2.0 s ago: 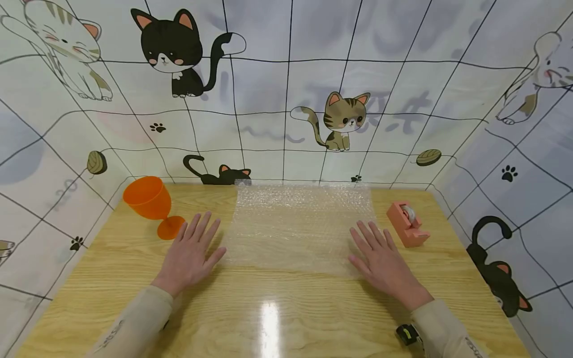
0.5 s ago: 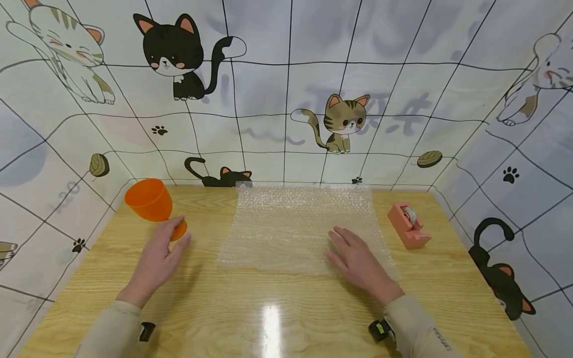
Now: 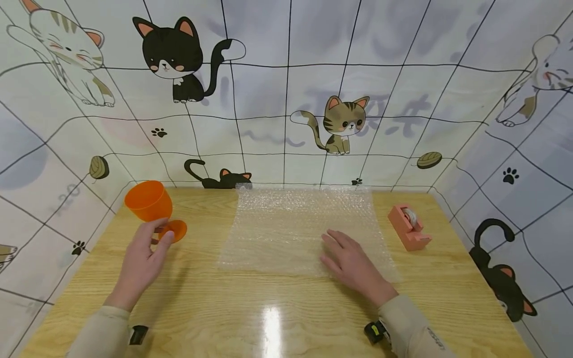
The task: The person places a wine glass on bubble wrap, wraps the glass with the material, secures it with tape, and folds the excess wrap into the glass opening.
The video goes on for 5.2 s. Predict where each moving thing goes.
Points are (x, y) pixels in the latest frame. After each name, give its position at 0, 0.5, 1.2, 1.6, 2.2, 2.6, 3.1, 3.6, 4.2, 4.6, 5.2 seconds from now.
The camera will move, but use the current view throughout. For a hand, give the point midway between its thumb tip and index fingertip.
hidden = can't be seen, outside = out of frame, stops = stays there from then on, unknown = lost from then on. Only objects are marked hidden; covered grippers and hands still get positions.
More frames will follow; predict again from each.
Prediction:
orange plastic wine glass: (156, 210) (156, 210) (156, 210) (155, 209) (156, 209) (164, 207) (178, 210) (188, 210) (195, 211) (199, 212) (203, 213)
clear bubble wrap sheet: (306, 231) (306, 231) (306, 231) (306, 231) (303, 231) (302, 232) (300, 233) (298, 234) (294, 235) (291, 236) hidden
left hand: (173, 227) (155, 225) (151, 213) (154, 210) (155, 208) (164, 208) (179, 209) (189, 209) (198, 210) (202, 210) (205, 211)

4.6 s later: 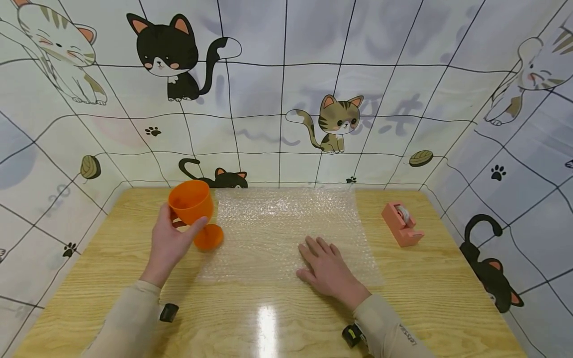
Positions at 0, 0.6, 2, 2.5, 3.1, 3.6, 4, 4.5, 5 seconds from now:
orange plastic wine glass: (195, 211) (199, 212) (207, 218) (208, 222) (207, 225) (209, 228) (212, 229) (216, 228) (218, 232)
left hand: (198, 209) (201, 210) (210, 215) (212, 218) (209, 216) (211, 213) (215, 215) (217, 215) (221, 220)

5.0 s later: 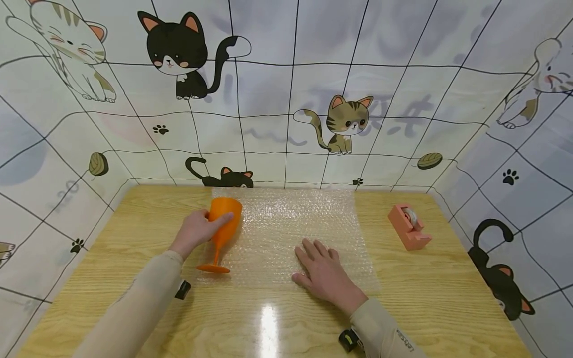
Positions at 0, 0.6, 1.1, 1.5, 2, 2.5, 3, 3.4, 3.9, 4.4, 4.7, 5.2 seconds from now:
orange plastic wine glass: (224, 232) (224, 234) (223, 237) (223, 238) (223, 238) (225, 239) (223, 239) (222, 238) (222, 239) (227, 238) (229, 238) (235, 238)
right hand: (298, 261) (299, 261) (299, 262) (299, 262) (282, 254) (254, 241) (238, 225) (232, 223) (233, 223) (237, 223) (241, 224) (252, 220)

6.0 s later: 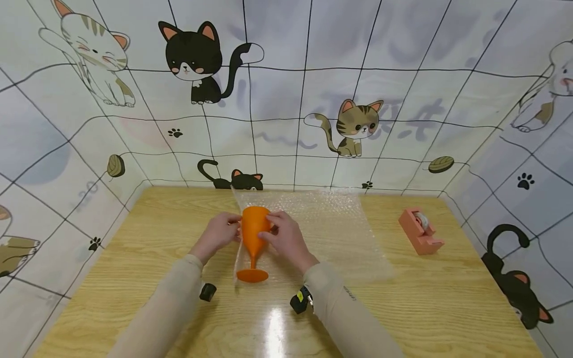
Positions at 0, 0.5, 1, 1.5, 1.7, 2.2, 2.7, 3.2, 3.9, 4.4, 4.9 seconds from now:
orange plastic wine glass: (254, 240) (258, 240) (263, 240) (266, 240) (267, 241) (271, 241) (275, 243) stops
clear bubble wrap sheet: (308, 235) (311, 238) (314, 239) (316, 239) stops
left hand: (245, 223) (249, 221) (258, 221) (262, 221) (263, 221) (269, 221) (279, 221) (285, 220) stops
right hand: (265, 225) (269, 227) (275, 230) (279, 231) (280, 228) (283, 229) (288, 226) (291, 224) (296, 226) (297, 220) (292, 223)

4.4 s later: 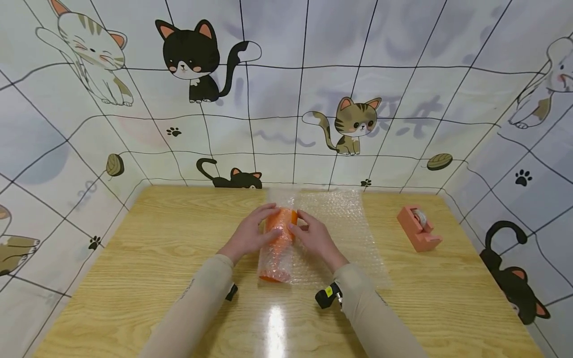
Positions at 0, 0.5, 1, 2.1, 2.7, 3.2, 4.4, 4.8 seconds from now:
orange plastic wine glass: (279, 241) (278, 242) (278, 244) (278, 242) (277, 241) (280, 241) (290, 243) (292, 243)
left hand: (284, 221) (283, 221) (285, 223) (282, 219) (281, 220) (288, 222) (300, 224) (290, 223)
right hand: (295, 218) (291, 220) (295, 224) (289, 229) (293, 226) (300, 225) (306, 222) (310, 223)

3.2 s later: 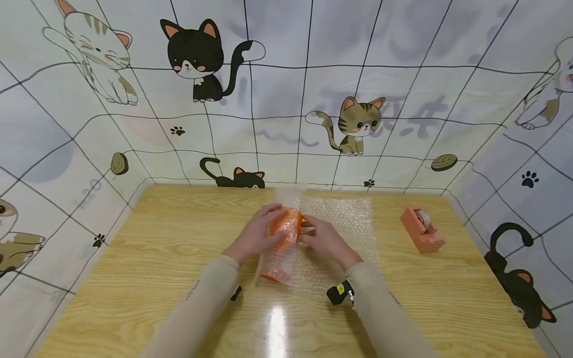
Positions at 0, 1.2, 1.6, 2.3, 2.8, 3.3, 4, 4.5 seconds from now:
orange plastic wine glass: (282, 241) (292, 243) (295, 242) (297, 243) (297, 243) (300, 244) (306, 245) (310, 247)
left hand: (291, 222) (302, 224) (293, 222) (297, 221) (299, 221) (304, 222) (315, 225) (321, 227)
right hand: (302, 225) (308, 222) (313, 223) (317, 227) (318, 230) (321, 234) (328, 238) (330, 230)

